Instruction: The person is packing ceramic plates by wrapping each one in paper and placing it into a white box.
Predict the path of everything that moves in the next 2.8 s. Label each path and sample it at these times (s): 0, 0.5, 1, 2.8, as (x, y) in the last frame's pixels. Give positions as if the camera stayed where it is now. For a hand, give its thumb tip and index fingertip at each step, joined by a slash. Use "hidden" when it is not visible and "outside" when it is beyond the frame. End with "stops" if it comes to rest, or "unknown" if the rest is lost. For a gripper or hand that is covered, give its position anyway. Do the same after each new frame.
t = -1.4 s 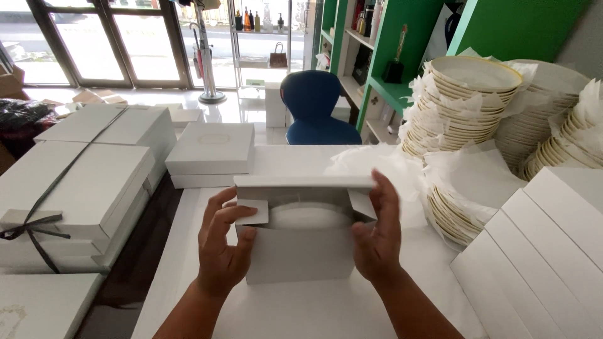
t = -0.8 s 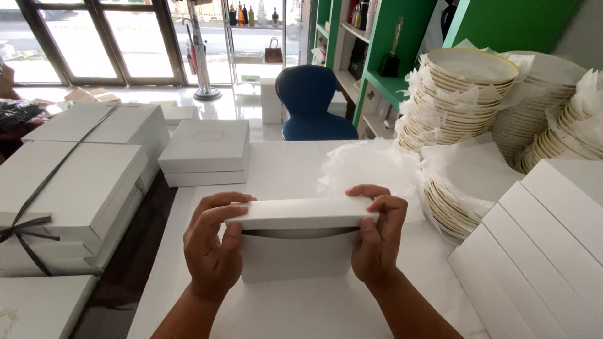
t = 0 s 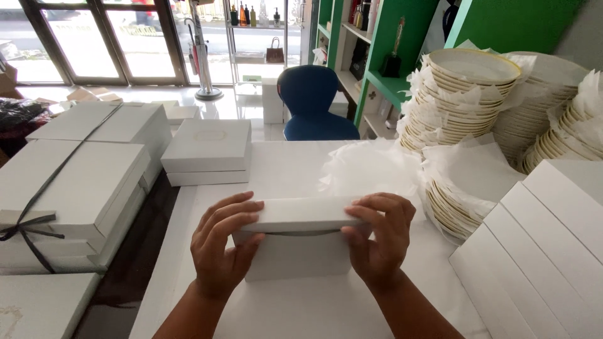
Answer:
white box with gold emblem: (300, 236) (298, 236) (290, 237) (319, 303)
left hand: (261, 235)/(255, 217) (262, 229)/(260, 221) (279, 225)/(274, 223) unknown
right hand: (347, 227)/(350, 212) (340, 217)/(339, 212) (308, 222)/(299, 220) (379, 323)/(370, 320)

